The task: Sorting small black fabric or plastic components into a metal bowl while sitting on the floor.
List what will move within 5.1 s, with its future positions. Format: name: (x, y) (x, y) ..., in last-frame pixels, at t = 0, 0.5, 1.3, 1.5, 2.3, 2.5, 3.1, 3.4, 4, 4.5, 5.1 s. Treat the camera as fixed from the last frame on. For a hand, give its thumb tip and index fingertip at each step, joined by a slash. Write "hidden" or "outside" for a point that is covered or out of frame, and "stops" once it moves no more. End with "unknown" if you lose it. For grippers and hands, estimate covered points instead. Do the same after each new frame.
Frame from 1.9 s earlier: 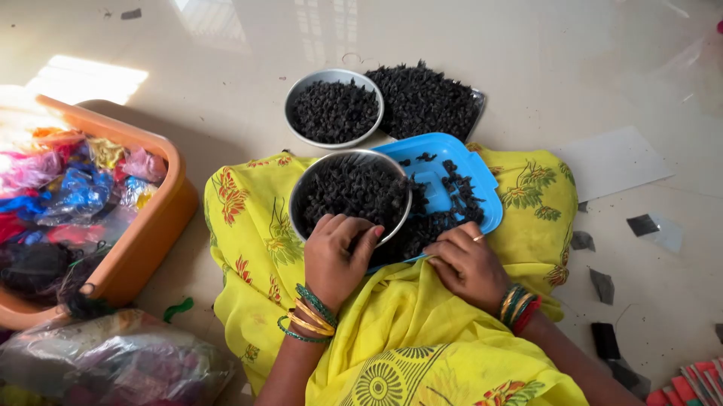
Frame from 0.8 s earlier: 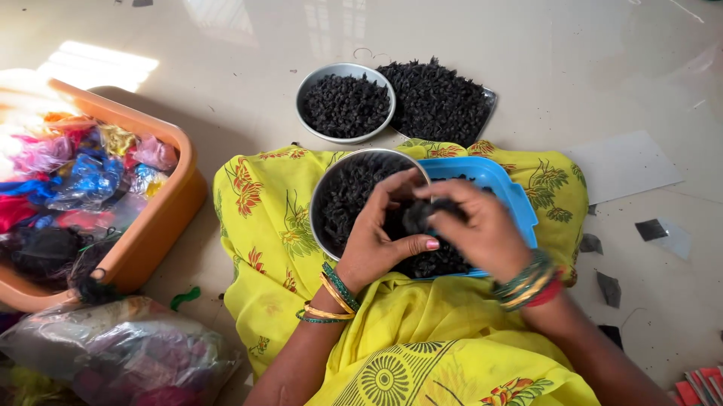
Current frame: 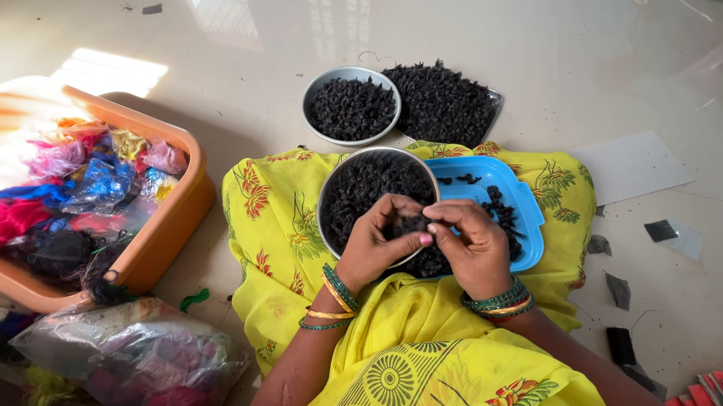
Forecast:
handful of small black fabric pieces: (409, 224) (408, 224) (417, 231) (417, 229) (402, 225) (408, 231) (406, 231) (408, 229) (410, 232) (393, 222) (402, 231)
left hand: (426, 237)/(420, 213) (417, 232)/(413, 225) (420, 239)/(420, 224) (419, 236)/(420, 221) (406, 229)/(403, 218) (411, 239)/(406, 228) (414, 238)/(420, 226) (417, 239)/(424, 215) (419, 237)/(414, 228) (408, 221)/(404, 216) (417, 239)/(411, 210)
right hand: (433, 226)/(431, 212) (429, 239)/(429, 207) (436, 244)/(436, 234) (441, 246)/(439, 239) (415, 249)/(421, 214) (414, 250)/(418, 222) (424, 241)/(432, 235) (422, 242)/(431, 233) (428, 243)/(438, 242) (435, 258)/(446, 258) (421, 244)/(417, 227)

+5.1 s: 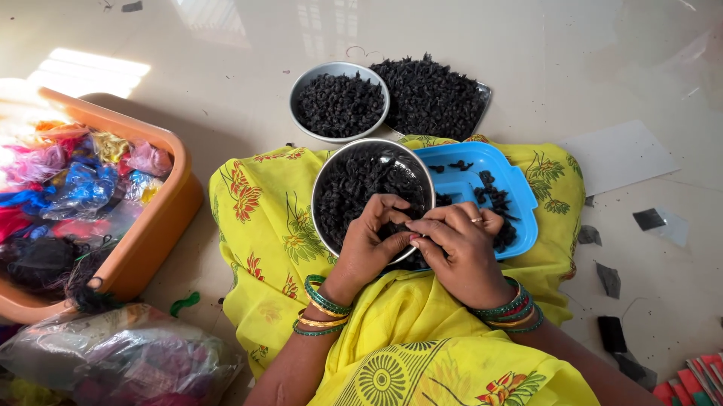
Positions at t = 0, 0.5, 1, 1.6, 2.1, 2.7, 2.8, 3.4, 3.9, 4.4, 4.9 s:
handful of small black fabric pieces: (395, 229) (394, 231) (399, 229) (375, 208) (391, 221) (393, 231) (394, 230) (401, 229) (399, 229) (392, 222) (396, 232)
left hand: (411, 236)/(404, 207) (406, 239)/(403, 205) (409, 233)/(411, 225) (386, 207)/(385, 205) (402, 225)/(412, 209) (408, 240)/(407, 211) (409, 242)/(410, 215) (412, 234)/(410, 215) (414, 234)/(414, 217) (406, 233)/(402, 216) (405, 240)/(398, 227)
right hand: (414, 241)/(410, 225) (412, 245)/(407, 228) (419, 239)/(422, 227) (436, 249)/(444, 243) (440, 231)/(441, 210) (415, 239)/(412, 232) (417, 238)/(415, 231) (425, 232)/(422, 229) (437, 229)/(434, 233) (453, 221)/(463, 204) (408, 251)/(407, 223)

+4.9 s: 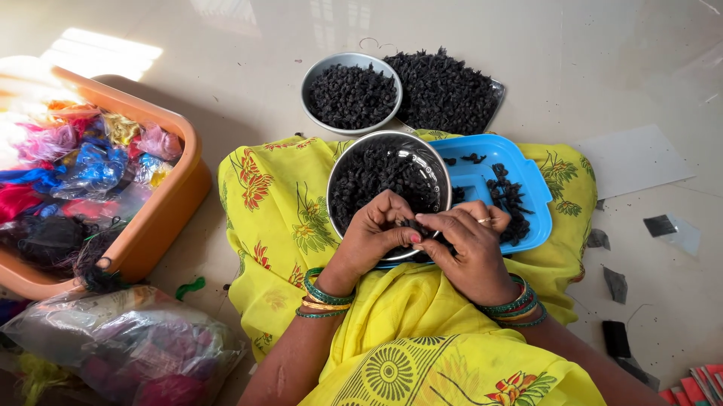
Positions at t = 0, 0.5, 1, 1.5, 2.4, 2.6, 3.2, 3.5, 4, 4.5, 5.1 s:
handful of small black fabric pieces: (408, 226) (410, 225) (386, 214) (401, 218) (409, 228) (411, 227) (396, 215) (393, 215) (410, 225) stops
left hand: (416, 233)/(409, 220) (416, 236)/(417, 223) (402, 218)/(399, 210) (408, 223)/(410, 212) (415, 227)/(412, 224) (418, 226)/(415, 223) (411, 214)/(409, 214) (412, 218)/(407, 215) (412, 225)/(409, 221) (422, 239)/(425, 231) (418, 238)/(419, 228)
right hand: (419, 244)/(420, 216) (427, 239)/(432, 229) (442, 252)/(443, 243) (429, 229)/(432, 198) (421, 244)/(427, 235) (424, 245)/(431, 239) (450, 270)/(454, 267) (472, 219)/(480, 204) (417, 236)/(417, 217) (427, 235)/(439, 226) (426, 235)/(434, 232)

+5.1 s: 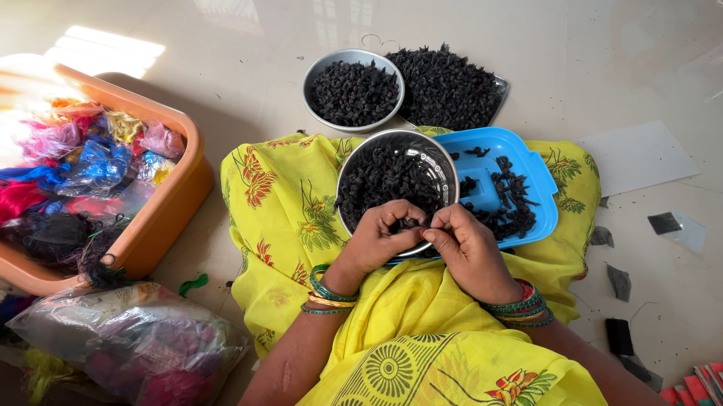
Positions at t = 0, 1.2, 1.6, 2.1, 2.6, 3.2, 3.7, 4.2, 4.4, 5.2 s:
left hand: (420, 235)/(421, 226) (423, 223)/(418, 219) (417, 223)/(422, 216) (416, 232)/(420, 226) (419, 227)/(419, 224) (418, 219)/(420, 216) (420, 230)/(423, 195) (418, 231)/(420, 190) (418, 233)/(426, 205) (425, 232)/(427, 220)
right hand: (428, 233)/(436, 229) (428, 250)/(433, 245) (449, 220)/(458, 193) (422, 235)/(420, 212) (432, 225)/(432, 222) (470, 233)/(469, 234) (429, 235)/(413, 212) (429, 236)/(429, 232) (431, 236)/(430, 231) (439, 242)/(434, 234)

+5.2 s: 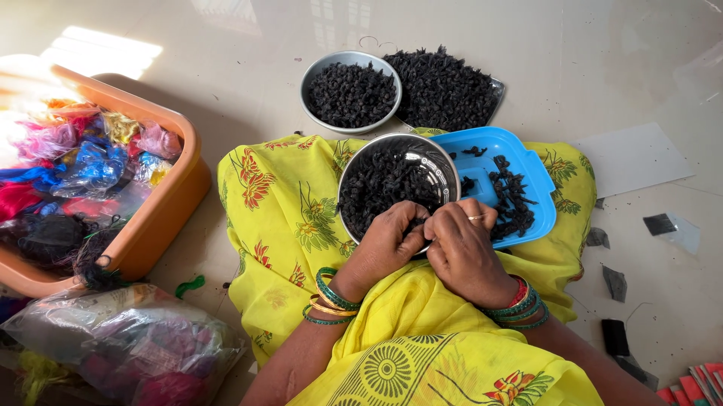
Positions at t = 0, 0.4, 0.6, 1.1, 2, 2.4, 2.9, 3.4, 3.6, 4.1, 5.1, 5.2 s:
handful of small black fabric pieces: (415, 226) (412, 223) (405, 217) (415, 224) (411, 226) (415, 225) (399, 215) (412, 222) (412, 223) (409, 224) stops
left hand: (423, 231)/(425, 219) (411, 220)/(417, 208) (420, 223)/(422, 218) (413, 226)/(417, 195) (422, 232)/(422, 223) (426, 230)/(426, 221) (418, 220)/(416, 213) (416, 229)/(413, 207) (419, 230)/(416, 210) (420, 229)/(420, 225) (428, 228)/(431, 218) (425, 226)/(430, 214)
right hand: (437, 241)/(432, 233) (446, 245)/(443, 241) (467, 231)/(465, 231) (419, 237)/(421, 205) (432, 232)/(436, 224) (443, 231)/(447, 228) (478, 221)/(480, 216) (422, 235)/(421, 209) (427, 233)/(428, 223) (430, 232)/(437, 225) (491, 211)/(505, 196) (475, 217)/(487, 193)

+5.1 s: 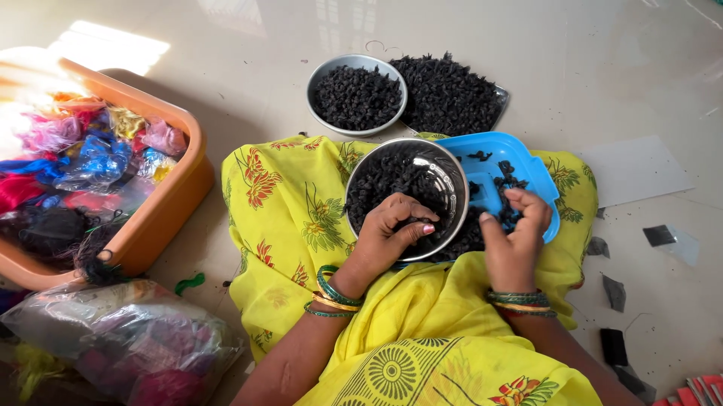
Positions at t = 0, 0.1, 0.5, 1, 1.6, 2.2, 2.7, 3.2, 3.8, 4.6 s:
handful of small black fabric pieces: (411, 222) (409, 220) (407, 228) (409, 223) (415, 227) (393, 213) (402, 216) (409, 226) (417, 228) (405, 217)
left hand: (430, 229)/(433, 219) (426, 227)/(432, 215) (428, 237)/(417, 191) (420, 229)/(419, 221) (424, 233)/(425, 226) (404, 213)/(404, 208) (419, 221)/(428, 204) (422, 233)/(417, 200) (427, 236)/(428, 224) (421, 221)/(424, 209)
right hand: (492, 213)/(507, 199) (477, 219)/(490, 195) (424, 241)/(424, 226) (431, 234)/(437, 226) (426, 238)/(438, 230) (453, 255)/(460, 257) (497, 212)/(511, 205) (426, 239)/(424, 218) (436, 237)/(436, 231) (491, 218)/(491, 211)

